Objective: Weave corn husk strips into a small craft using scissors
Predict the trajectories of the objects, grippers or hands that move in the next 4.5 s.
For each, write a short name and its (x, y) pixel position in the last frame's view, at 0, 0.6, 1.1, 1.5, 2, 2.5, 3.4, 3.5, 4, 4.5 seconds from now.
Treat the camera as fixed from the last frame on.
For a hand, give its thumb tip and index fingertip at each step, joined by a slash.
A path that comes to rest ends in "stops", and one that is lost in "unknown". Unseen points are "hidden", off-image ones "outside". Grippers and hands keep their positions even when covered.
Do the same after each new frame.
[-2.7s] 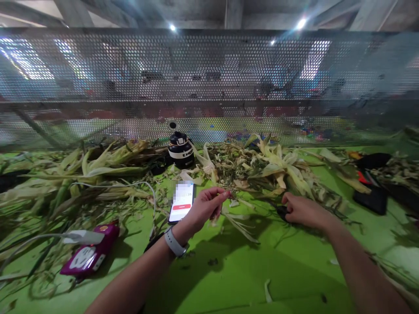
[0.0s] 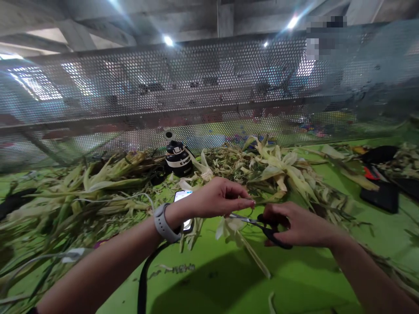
black-handled scissors: (263, 227) (263, 224) (264, 225) (259, 228) (260, 229) (260, 236) (252, 230) (250, 229) (247, 224) (246, 222)
woven corn husk strips: (232, 222) (232, 225) (228, 227) (226, 230) (224, 232) (223, 231) (229, 221) (227, 219) (225, 212) (222, 204)
left hand: (254, 205)/(252, 213) (255, 211)/(251, 217) (254, 217)/(254, 218) (249, 219)/(247, 223) (248, 220)/(249, 222) (248, 217)/(249, 220) (243, 202)/(242, 206) (241, 197)/(239, 203) (234, 186)/(232, 195) (228, 178)/(229, 184)
right hand: (265, 242)/(270, 228) (265, 239)/(276, 226) (267, 240)/(279, 227) (264, 243)/(274, 233) (264, 242)/(275, 236) (263, 255)/(277, 239) (259, 243)/(268, 237) (256, 243)/(267, 237) (252, 237)/(265, 234) (252, 235)/(264, 232)

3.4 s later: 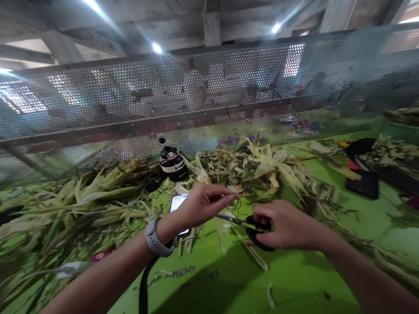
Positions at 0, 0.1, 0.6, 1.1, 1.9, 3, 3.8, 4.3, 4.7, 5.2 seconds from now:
black-handled scissors: (247, 226) (246, 225) (244, 221) (243, 219) (241, 219) (234, 223) (232, 218) (232, 218) (253, 203) (255, 202)
woven corn husk strips: (224, 219) (222, 217) (220, 211) (217, 203) (213, 196) (206, 203) (204, 200) (205, 200) (207, 194) (210, 221)
left hand: (236, 199)/(236, 203) (233, 195)/(233, 201) (226, 185)/(226, 194) (220, 178)/(223, 184) (215, 176)/(219, 181) (203, 189)/(207, 190) (204, 190)/(209, 192) (204, 190)/(208, 193) (201, 172)/(207, 175) (217, 204)/(212, 201)
right hand: (254, 237)/(262, 230) (251, 238)/(262, 230) (247, 232)/(259, 228) (247, 230)/(258, 227) (243, 232)/(254, 229) (236, 235)/(245, 231) (242, 228)/(244, 225) (243, 226)/(245, 228) (258, 209)/(262, 210) (264, 209)/(267, 208)

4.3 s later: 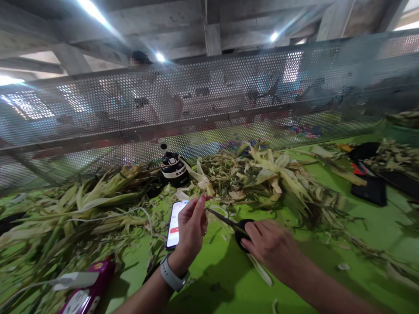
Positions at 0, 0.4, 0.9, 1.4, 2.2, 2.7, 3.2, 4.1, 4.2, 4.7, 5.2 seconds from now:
black-handled scissors: (234, 227) (255, 211) (257, 209) (260, 222) stops
woven corn husk strips: (206, 208) (208, 201) (212, 229) (215, 225) (221, 218) (225, 218) (230, 229) (225, 228) (219, 220) (221, 208) (226, 216)
left hand: (205, 197)/(209, 200) (202, 179)/(208, 182) (218, 211)/(213, 208) unknown
right hand: (245, 235)/(248, 237) (260, 216)/(265, 218) (266, 217)/(269, 215) (251, 212)/(251, 212) (226, 208)/(225, 216) (226, 212)/(228, 217) (228, 225)/(233, 229) (209, 275)/(198, 265) (211, 286)/(200, 272) (230, 198)/(233, 204) (224, 205)/(232, 211)

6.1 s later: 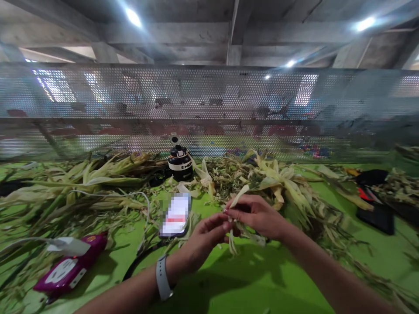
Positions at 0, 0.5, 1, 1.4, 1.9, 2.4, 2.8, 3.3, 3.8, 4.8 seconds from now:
woven corn husk strips: (234, 219) (220, 224) (221, 222) (222, 216) (224, 217) (226, 217) (228, 220) (227, 220) stops
left hand: (231, 225)/(235, 223) (223, 222)/(224, 217) (222, 221)/(222, 209) (221, 219)/(220, 211) (217, 221)/(220, 214) (222, 218)/(219, 208) (226, 226)/(222, 209) (228, 230)/(220, 207) (230, 236)/(231, 231) (231, 234)/(229, 221)
right hand: (227, 213)/(225, 218) (219, 240)/(215, 244) (217, 249)/(211, 250) (227, 207)/(227, 213) (227, 206)/(231, 213) (227, 211)/(230, 215) (234, 201)/(233, 221) (227, 209)/(228, 212) (224, 206)/(222, 216) (223, 215)/(219, 217)

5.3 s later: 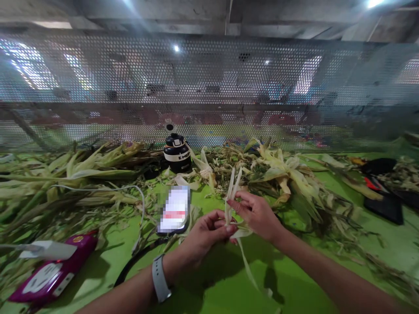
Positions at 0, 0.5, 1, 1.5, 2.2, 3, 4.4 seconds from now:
woven corn husk strips: (230, 218) (222, 210) (221, 212) (227, 209) (224, 204) (225, 207) (216, 210)
left hand: (236, 229)/(231, 224) (222, 210)/(218, 208) (224, 210)/(221, 206) (229, 215)/(227, 213) (226, 213)/(224, 208) (227, 214)/(225, 208) (224, 210)/(222, 210)
right hand: (229, 203)/(227, 206) (240, 208)/(226, 197) (232, 224)/(219, 222) (229, 208)/(230, 210) (225, 208)/(226, 216) (226, 210)/(225, 216) (226, 219)/(225, 220)

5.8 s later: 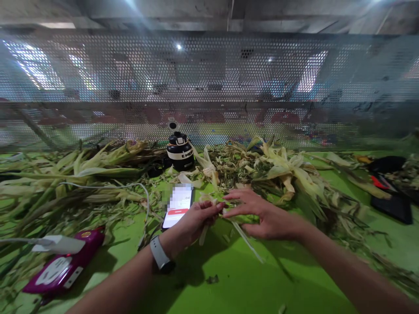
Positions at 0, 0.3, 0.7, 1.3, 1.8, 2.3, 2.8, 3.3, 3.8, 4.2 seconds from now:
woven corn husk strips: (221, 209) (226, 210) (233, 206) (233, 204) (233, 210) (232, 214) (230, 210) stops
left hand: (225, 207)/(220, 212) (228, 212)/(225, 199) (232, 210)/(226, 194) (232, 211)/(228, 208) (229, 210)/(227, 215) (230, 209)/(225, 214) (229, 206)/(225, 211) (230, 206)/(227, 210) stops
right hand: (244, 223)/(223, 217) (230, 226)/(224, 227) (231, 205)/(227, 215) (235, 198)/(232, 198) (231, 200)/(230, 205) (236, 194)/(235, 210) (228, 207)/(227, 214) (229, 204)/(230, 207) (231, 207)/(232, 212) (234, 211)/(234, 215)

